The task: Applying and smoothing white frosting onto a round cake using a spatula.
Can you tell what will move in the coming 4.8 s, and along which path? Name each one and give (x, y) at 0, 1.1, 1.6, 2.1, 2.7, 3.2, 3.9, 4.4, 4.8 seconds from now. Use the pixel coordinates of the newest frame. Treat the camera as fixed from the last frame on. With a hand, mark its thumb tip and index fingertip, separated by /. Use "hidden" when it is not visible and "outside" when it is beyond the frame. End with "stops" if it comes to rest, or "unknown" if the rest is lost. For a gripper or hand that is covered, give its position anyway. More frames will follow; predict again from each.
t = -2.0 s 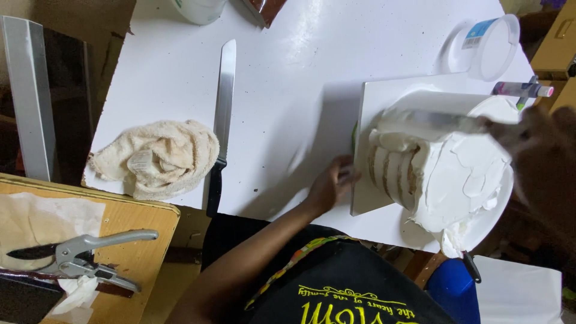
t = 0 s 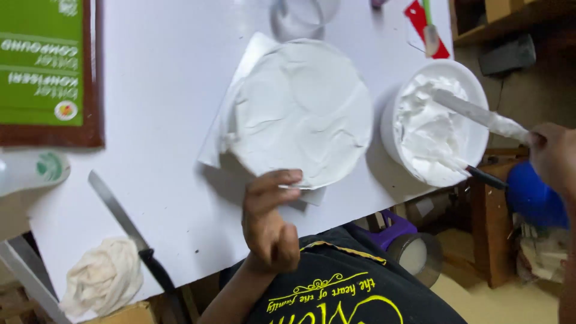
white frosted cake on square turntable board: (292, 117) (292, 117) (299, 125) (281, 148) (270, 149) (268, 153) (267, 147) (297, 128) (281, 140)
metal icing spatula with black handle: (491, 119) (444, 158) (374, 152) (249, 140) (250, 82) (242, 161) (239, 125) (266, 77) (241, 146)
left hand: (292, 227)/(296, 193) (401, 197)/(393, 191) (201, 199)/(203, 178) (229, 205)/(246, 208) (236, 215)/(251, 221) (177, 200)/(208, 176) (195, 212)/(225, 181) (273, 214)/(276, 205) (217, 202)/(235, 188)
right hand: (523, 138)/(528, 143) (463, 183)/(452, 186) unknown

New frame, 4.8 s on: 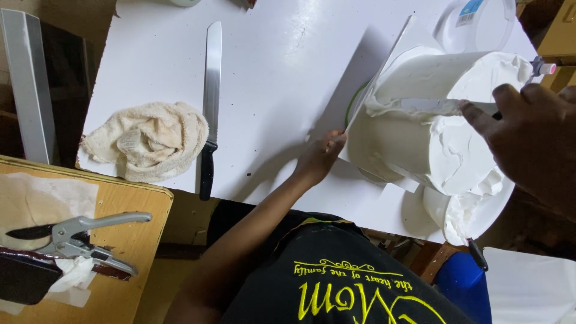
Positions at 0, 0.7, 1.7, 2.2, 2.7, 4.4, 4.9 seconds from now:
white frosted cake on square turntable board: (439, 124) (440, 129) (436, 138) (453, 131) (437, 112) (429, 144) (429, 143)
metal icing spatula with black handle: (436, 106) (453, 84) (445, 146) (568, 218) (476, 236) (492, 157) (485, 147)
left hand: (343, 137)/(344, 135) (362, 188)/(352, 189) (332, 161)/(337, 141) (349, 164)/(351, 161) (352, 160)/(329, 147) (328, 154)/(347, 153) (316, 138)/(345, 134)
right hand: (480, 115)/(467, 93) (506, 86)/(488, 71) (481, 150)/(472, 134) outside (477, 239)/(468, 240) outside/(528, 140) unknown

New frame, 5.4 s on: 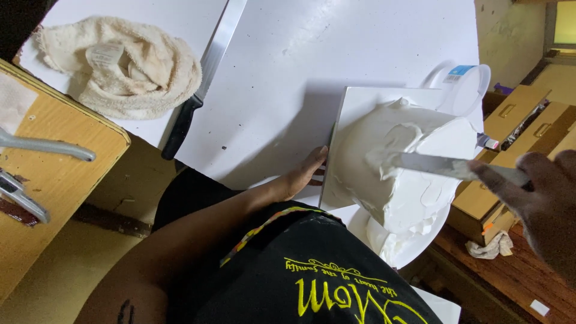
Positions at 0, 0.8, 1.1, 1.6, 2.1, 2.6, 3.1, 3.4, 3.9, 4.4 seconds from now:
white frosted cake on square turntable board: (405, 164) (407, 152) (413, 148) (419, 158) (418, 160) (416, 164) (404, 166) (407, 158) (401, 156) (407, 146)
metal icing spatula with black handle: (450, 167) (450, 133) (437, 148) (427, 160) (433, 154) (436, 145) (424, 130) (403, 161) (413, 121) (409, 144)
left hand: (324, 148)/(338, 151) (307, 107)/(334, 113) (324, 139)/(339, 149) (320, 137)/(333, 162) (317, 139)/(328, 149) (317, 133)/(333, 149) (304, 138)/(319, 156) (301, 110)/(326, 123) (321, 143)/(335, 157) (318, 160)/(326, 176)
right hand: (505, 180)/(478, 155) (476, 143)/(518, 170) (486, 168)/(460, 141) (480, 184)/(453, 155) (467, 172)/(455, 147) (481, 163)/(466, 140) (464, 152)/(453, 126) (428, 170)/(426, 156) (457, 144)/(443, 113) (439, 166)/(428, 144)

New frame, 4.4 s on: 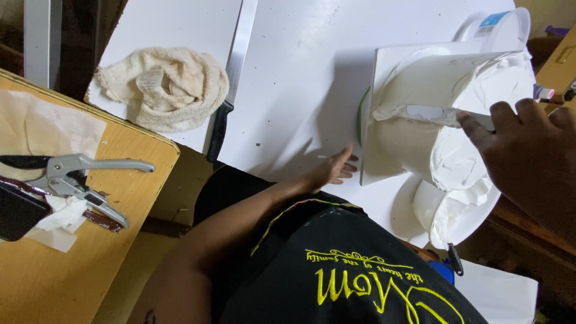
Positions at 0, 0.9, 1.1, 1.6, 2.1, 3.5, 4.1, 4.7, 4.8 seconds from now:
white frosted cake on square turntable board: (441, 117) (438, 134) (440, 141) (480, 150) (487, 143) (443, 119) (469, 135) (480, 132) (484, 132)
metal icing spatula with black handle: (441, 115) (465, 95) (450, 101) (460, 179) (510, 254) (463, 247) (481, 232) (464, 228) (465, 227)
left hand: (349, 146)/(360, 161) (350, 148)/(353, 149) (346, 123)/(356, 121) (330, 118)/(341, 110) (356, 182)/(353, 155) (350, 102)/(332, 81) (387, 132)/(362, 111) (397, 144)/(365, 122) (396, 156)/(368, 138)
right hand: (479, 132)/(463, 111) (512, 96)/(490, 82) (500, 114)/(479, 93) (503, 198)/(500, 181) (456, 262)/(466, 251) (403, 238)/(400, 229) (420, 219)/(414, 209) (410, 220)/(408, 209) (410, 219)/(408, 209)

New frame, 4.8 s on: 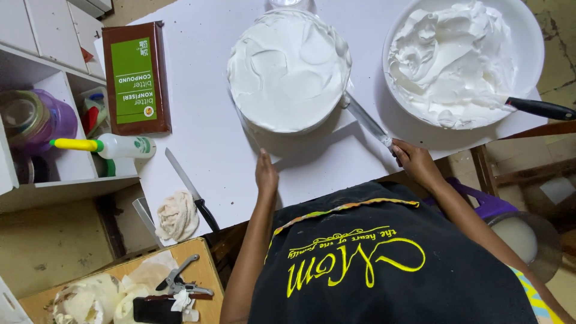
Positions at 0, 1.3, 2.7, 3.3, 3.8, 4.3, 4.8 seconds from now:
white frosted cake on square turntable board: (289, 77) (271, 89) (255, 87) stops
metal icing spatula with black handle: (373, 128) (413, 136) hidden hidden (470, 110) stops
crumpled cream cloth: (177, 216) (177, 216) (179, 223) (198, 209) (193, 213) (193, 217) (192, 221)
left hand: (261, 153)/(261, 153) (303, 151)/(302, 144) (195, 209)/(174, 207) (192, 207)/(187, 211) (188, 210)/(182, 214) (301, 177)/(302, 184) (318, 208)/(307, 206)
right hand: (395, 148)/(391, 141) (440, 162)/(436, 154) (257, 187)/(256, 185) (206, 224)/(205, 229) (252, 187)/(251, 189) outside outside

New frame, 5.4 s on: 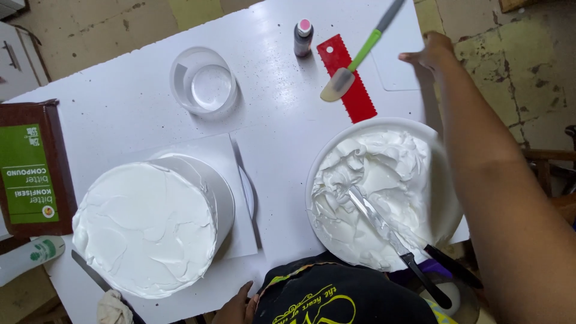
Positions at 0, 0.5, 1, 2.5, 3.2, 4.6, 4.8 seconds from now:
white frosted cake on square turntable board: (155, 225) (155, 225) (155, 225) (169, 214) (183, 191) (205, 177) (202, 177)
flat white cake scraper: (398, 54) (436, 36) outside (232, 206) (255, 198) (265, 216) (266, 211)
left hand: (260, 292)/(252, 281) (257, 296)/(255, 280) outside/(231, 305) (132, 290)/(145, 272) (166, 278)/(158, 271) (204, 262)/(202, 252) (223, 266)/(202, 253)
right hand: (398, 58)/(428, 36) (445, 11)/(473, 6) (248, 289)/(232, 278) (252, 241)/(244, 223) (265, 232)/(262, 221) (268, 248)/(265, 251) (272, 245)/(269, 247)

